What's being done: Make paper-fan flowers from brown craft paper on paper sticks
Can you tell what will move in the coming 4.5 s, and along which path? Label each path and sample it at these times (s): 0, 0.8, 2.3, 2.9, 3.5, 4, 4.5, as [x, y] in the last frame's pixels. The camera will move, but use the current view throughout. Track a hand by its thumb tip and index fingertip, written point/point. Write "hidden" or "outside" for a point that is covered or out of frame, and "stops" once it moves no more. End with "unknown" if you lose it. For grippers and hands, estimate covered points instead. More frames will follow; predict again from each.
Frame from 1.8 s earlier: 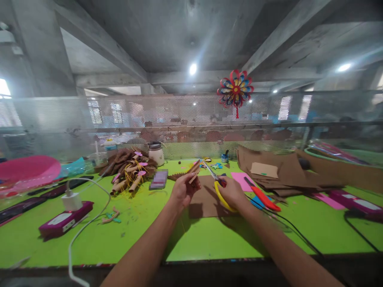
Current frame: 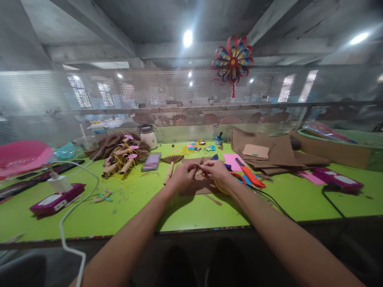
long narrow brown paper leaf: [196, 167] [197, 168] [202, 160] [207, 158] [208, 157] [206, 158] [198, 166]
left hand: [199, 171]/[202, 169] [200, 168]/[198, 171] [203, 171]/[203, 164] [202, 171]/[202, 173] [198, 166]/[199, 171] [202, 168]/[201, 174] [199, 171]/[195, 177]
right hand: [198, 166]/[201, 170] [204, 155]/[205, 162] [197, 168]/[201, 169] [199, 164]/[204, 167] [200, 161]/[204, 165] [200, 162]/[203, 165] [196, 170]/[199, 172]

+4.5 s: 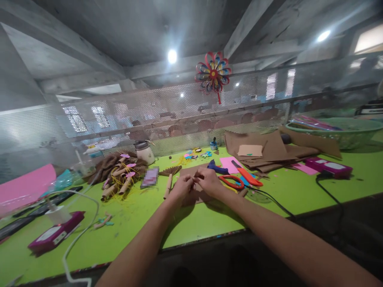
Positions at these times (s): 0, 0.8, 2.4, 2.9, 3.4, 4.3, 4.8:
brown paper fan flower on a stick: [171, 176] [171, 176] [171, 176] [165, 172] [160, 168] [192, 162] [199, 161]
long narrow brown paper leaf: [196, 175] [192, 172] [177, 186] [177, 186] [175, 182] hidden hidden
small folded brown paper leaf: hidden [201, 168] [203, 175] [198, 177] hidden hidden hidden
left hand: [197, 180]/[194, 186] [190, 175]/[189, 182] [161, 172]/[162, 176] unknown
right hand: [194, 179]/[197, 181] [194, 171]/[195, 169] [204, 175]/[205, 182] [196, 179]/[195, 184] [180, 186]/[178, 187] [198, 167]/[196, 168] [199, 168]/[196, 170]

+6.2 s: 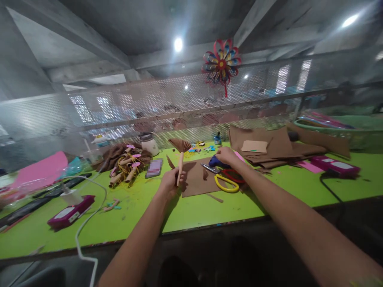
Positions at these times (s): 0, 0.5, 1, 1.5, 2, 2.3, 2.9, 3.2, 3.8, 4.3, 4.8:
blue hot glue gun: [215, 163] [215, 162] [218, 149] [203, 155] stops
right hand: [218, 157]/[217, 157] [220, 168]/[219, 165] [216, 155]/[217, 156] [201, 161]/[203, 166] [201, 162]/[204, 168] [201, 162]/[204, 168] [201, 161]/[206, 170] [202, 161]/[206, 170] [202, 162]/[206, 168] [202, 163]/[202, 165] [202, 163]/[200, 161]

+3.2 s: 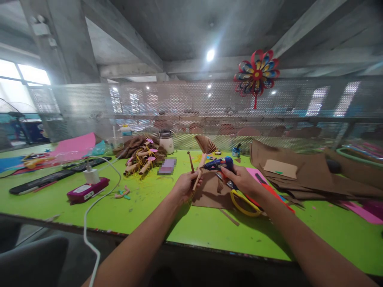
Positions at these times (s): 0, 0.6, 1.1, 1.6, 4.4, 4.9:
blue hot glue gun: [222, 164] [222, 165] [222, 165] [223, 165] [218, 184] [219, 181]
right hand: [222, 169]/[225, 180] [222, 171]/[224, 178] [221, 172]/[220, 174] [222, 171]/[218, 168] [223, 186]/[214, 181] [223, 184]/[212, 175]

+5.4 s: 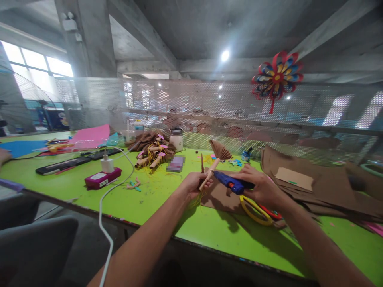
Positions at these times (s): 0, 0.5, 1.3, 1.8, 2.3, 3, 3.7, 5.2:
blue hot glue gun: [231, 183] [234, 179] [236, 176] [248, 163] [252, 173] [257, 188] stops
brown paper fan flower on a stick: [217, 159] [218, 159] [218, 159] [214, 156] [214, 152] [231, 158] [233, 160] [231, 163]
long narrow brown paper leaf: [202, 164] [203, 164] [203, 163] [200, 162] [200, 160] [219, 172] [234, 166] [228, 170]
left hand: [209, 176]/[213, 177] [208, 176]/[212, 177] [209, 176]/[213, 177] [207, 174]/[210, 174] [207, 171]/[211, 173] [215, 177]/[220, 178] [224, 178]/[224, 182] [223, 175]/[218, 186]
right hand: [237, 187]/[225, 176] [237, 185]/[229, 176] [239, 182]/[232, 177] [245, 171]/[243, 169] unknown

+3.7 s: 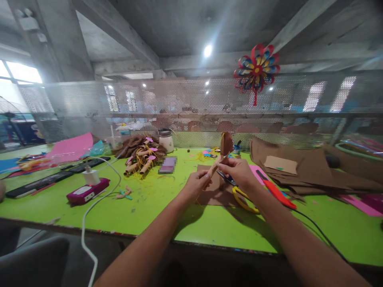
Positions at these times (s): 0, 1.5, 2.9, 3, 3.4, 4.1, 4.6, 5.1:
brown paper fan flower on a stick: [221, 156] [221, 159] [221, 159] [221, 158] [222, 159] [214, 155] [212, 151] [212, 150]
long narrow brown paper leaf: [223, 162] [218, 166] hidden hidden hidden [206, 159] [202, 156] [202, 156]
left hand: [215, 175]/[215, 178] [213, 172]/[210, 183] [206, 172]/[210, 180] [208, 172]/[210, 181] [213, 172]/[209, 183] [204, 172]/[208, 175] [202, 171]/[208, 173] [202, 170]/[209, 172]
right hand: [217, 165]/[219, 169] [213, 169]/[213, 171] [213, 168]/[213, 172] [213, 168]/[213, 172] [214, 169]/[214, 172] [217, 161]/[219, 172] [214, 167]/[213, 175] [214, 165]/[212, 171]

